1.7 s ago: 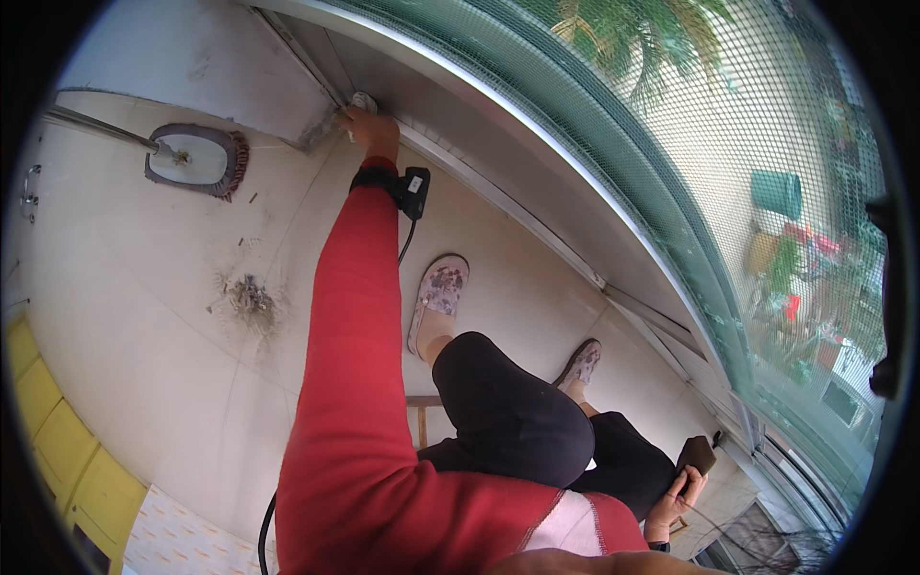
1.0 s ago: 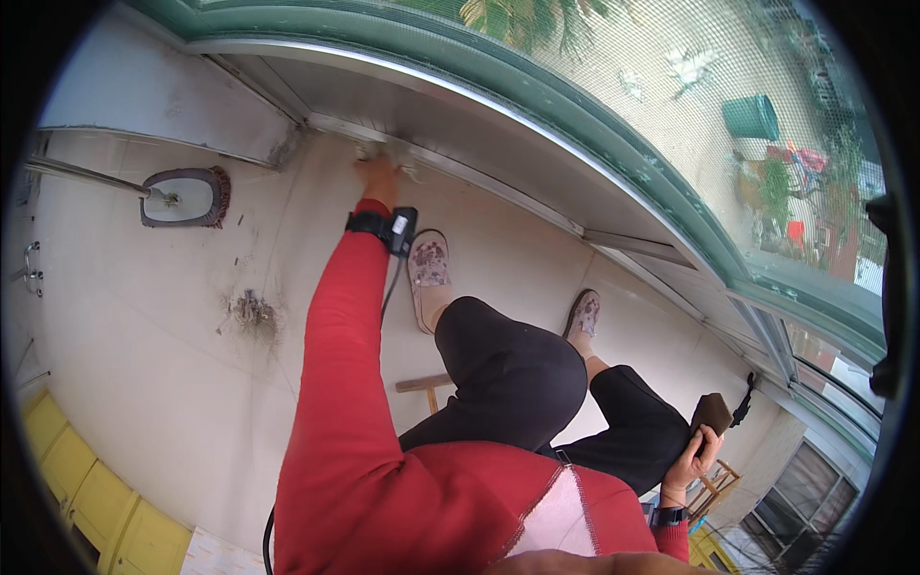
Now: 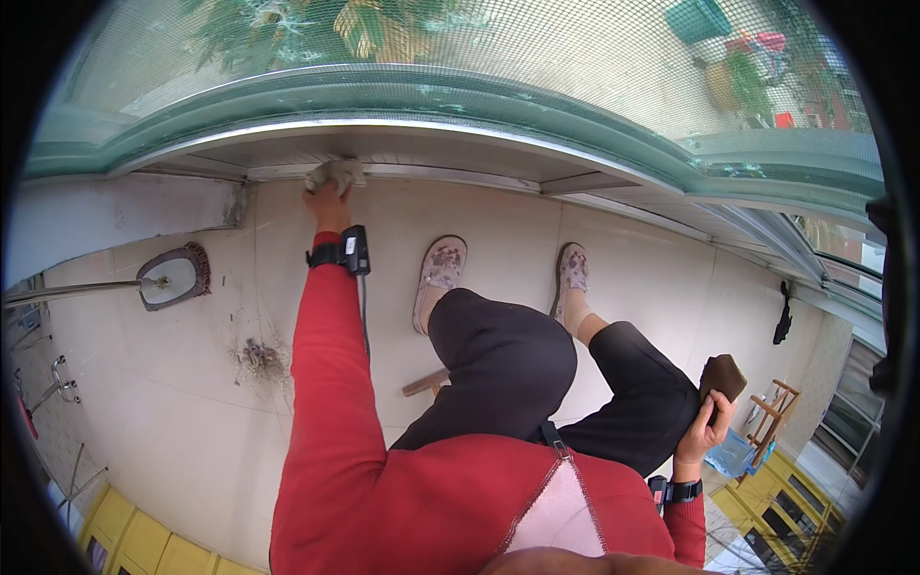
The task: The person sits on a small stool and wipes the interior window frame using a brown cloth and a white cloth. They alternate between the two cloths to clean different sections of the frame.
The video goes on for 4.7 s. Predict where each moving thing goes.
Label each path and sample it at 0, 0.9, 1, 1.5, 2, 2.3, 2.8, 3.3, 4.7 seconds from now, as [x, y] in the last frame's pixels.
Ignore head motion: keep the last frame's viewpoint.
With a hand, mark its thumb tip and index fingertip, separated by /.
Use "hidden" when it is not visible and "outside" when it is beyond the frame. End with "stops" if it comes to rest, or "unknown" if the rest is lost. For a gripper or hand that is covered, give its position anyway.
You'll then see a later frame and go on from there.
white cloth: [333, 175] [399, 182] [423, 179] [446, 148] [505, 185] [544, 179] [461, 149] [493, 143] [573, 173]
brown cloth: [722, 379] [714, 388] [712, 390] [712, 389] [710, 395] [709, 392] [711, 384] stops
left hand: [323, 174]/[319, 166] [396, 179]/[392, 170] [426, 179]/[421, 170] [418, 153]/[427, 142] [505, 195]/[492, 188] [538, 164]/[546, 165] [441, 156]/[432, 134] [512, 149]/[481, 137] [576, 156]/[563, 156]

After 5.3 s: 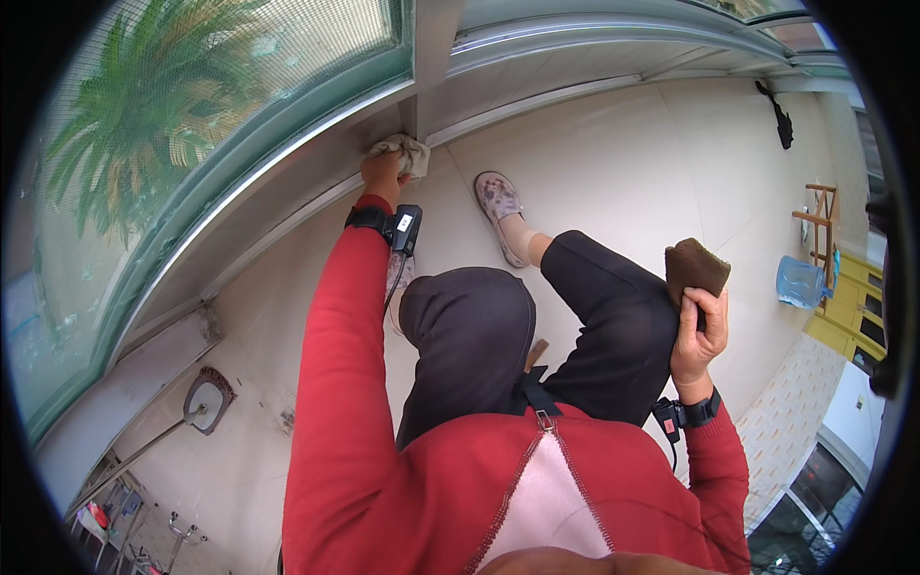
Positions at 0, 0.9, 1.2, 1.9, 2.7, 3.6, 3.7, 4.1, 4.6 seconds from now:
white cloth: [402, 152] [392, 159] [415, 150] [418, 153] [396, 160] [403, 166] [383, 164] [182, 310] [209, 276]
brown cloth: [696, 269] [696, 273] [696, 274] [699, 281] [700, 285] [704, 292] [703, 292] [707, 295] [653, 262]
left hand: [401, 140]/[396, 147] [390, 146]/[382, 150] [402, 118]/[407, 128] [400, 118]/[411, 131] [369, 133]/[383, 140] [382, 141]/[392, 138] [344, 156]/[357, 143] [167, 309]/[164, 304] [229, 286]/[207, 285]
right hand: [691, 296]/[690, 292] [691, 302]/[689, 298] [690, 304]/[689, 300] [692, 311]/[692, 306] [693, 316]/[693, 313] [697, 320]/[696, 316] [697, 320]/[696, 317] [700, 322]/[700, 317] [664, 302]/[657, 299]

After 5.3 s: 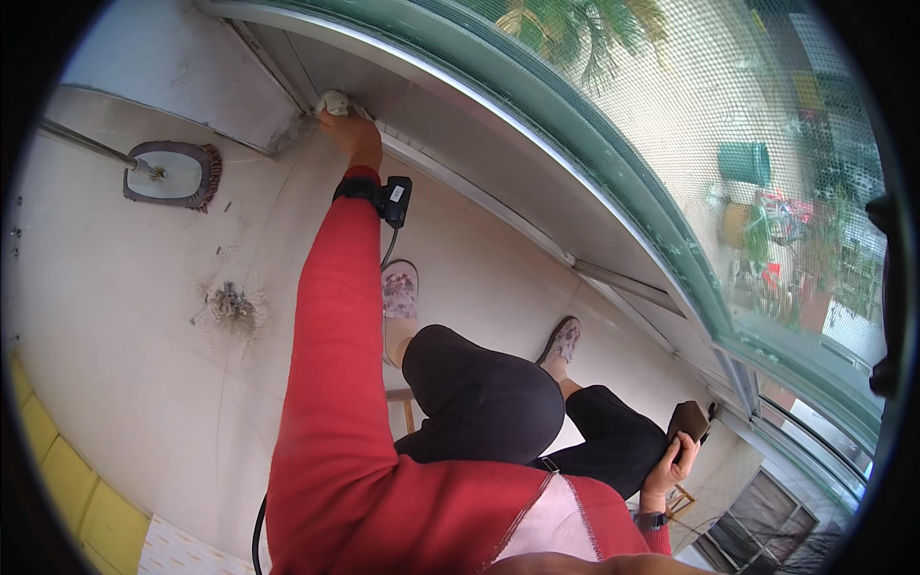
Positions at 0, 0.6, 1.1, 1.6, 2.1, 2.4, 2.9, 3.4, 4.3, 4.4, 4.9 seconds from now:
white cloth: [335, 103] [392, 120] [404, 136] [372, 175] [325, 208] [330, 192] [383, 130] [387, 141] [348, 113] [357, 106] [367, 130]
brown cloth: [689, 423] [687, 422] [689, 423] [687, 406] [655, 417] [661, 406] [677, 395] [681, 390] [677, 398] [677, 397] [677, 388]
left hand: [357, 113]/[332, 105] [396, 126]/[384, 113] [413, 157]/[409, 136] [354, 183]/[367, 159] [319, 221]/[315, 182] [336, 186]/[325, 167] [386, 132]/[374, 119] [385, 148]/[382, 135] [355, 129]/[335, 109] [358, 125]/[338, 105] [369, 139]/[358, 124]
right hand: [679, 440]/[679, 436] [679, 438]/[679, 434] [680, 440]/[681, 435] [679, 425]/[679, 421] [648, 438]/[648, 437] [651, 429]/[652, 427] [670, 419]/[669, 414] [673, 416]/[672, 408] [670, 423]/[669, 415] [671, 422]/[669, 414] [672, 416]/[670, 407]

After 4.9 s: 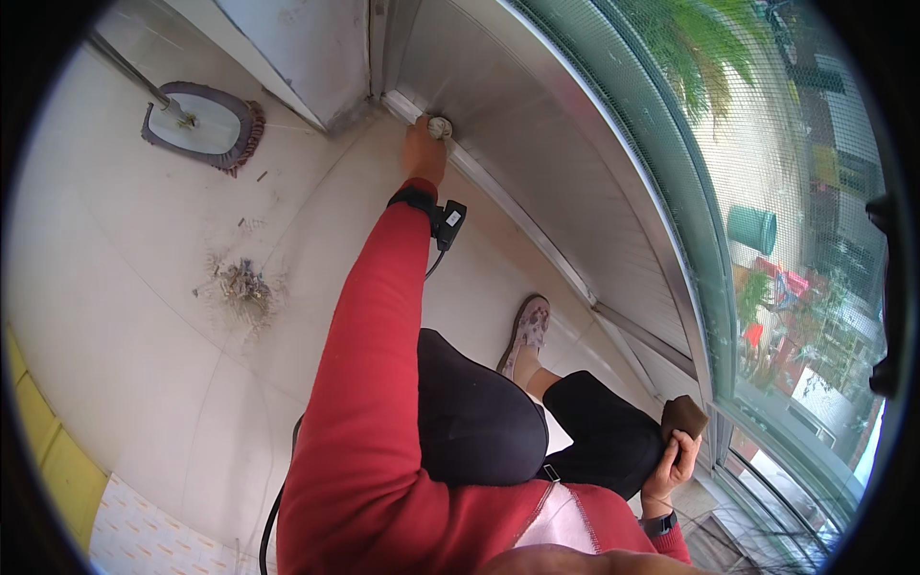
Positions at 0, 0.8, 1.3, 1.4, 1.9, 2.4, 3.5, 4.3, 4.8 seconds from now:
white cloth: [438, 128] [411, 117] [409, 100] [416, 108] [527, 146] [503, 150] [487, 155] [557, 175] [448, 145]
brown cloth: [683, 418] [684, 417] [686, 417] [685, 419] [682, 428] [683, 428] [681, 434] stops
left hand: [438, 137]/[430, 120] [416, 117]/[402, 95] [423, 111]/[399, 87] [433, 124]/[408, 102] [537, 158]/[515, 123] [488, 164]/[502, 144] [484, 169]/[483, 146] [533, 196]/[558, 162] [448, 154]/[440, 137]
right hand: [675, 441]/[676, 434] [677, 440]/[676, 433] [679, 441]/[679, 434] [678, 443]/[678, 436] [674, 452]/[674, 445] [675, 450]/[674, 443] [672, 456]/[671, 450] stops

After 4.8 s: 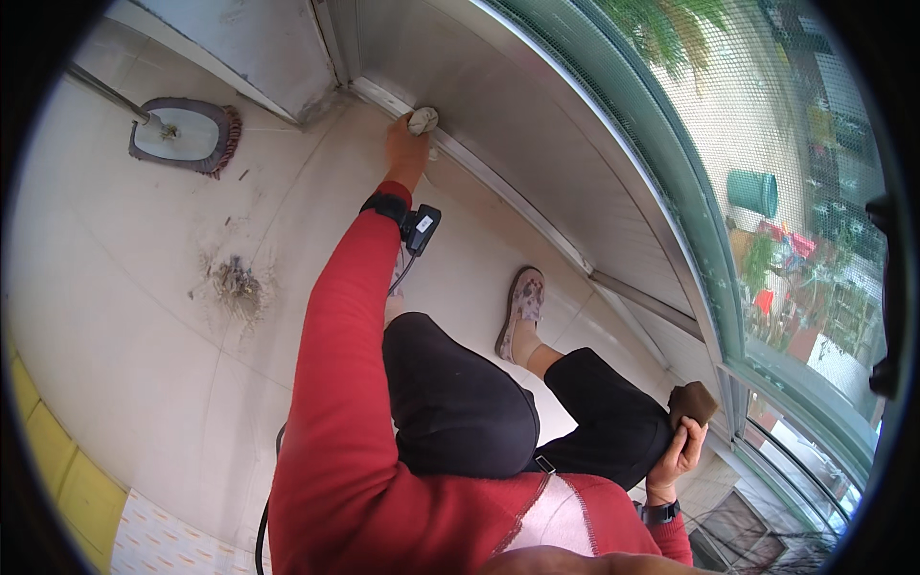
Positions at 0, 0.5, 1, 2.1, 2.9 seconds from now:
white cloth: [423, 124] [464, 91] [433, 148] [474, 164] [208, 178]
brown cloth: [691, 404] [691, 404] [690, 406] [688, 412] [712, 423]
left hand: [423, 132]/[414, 116] [466, 97]/[449, 73] [434, 152]/[425, 142] [480, 167]/[470, 154] [150, 220]/[189, 154]
right hand: [685, 428]/[683, 422] [684, 428]/[683, 422] [684, 430]/[682, 423] [680, 435]/[679, 428] [699, 434]/[704, 434]

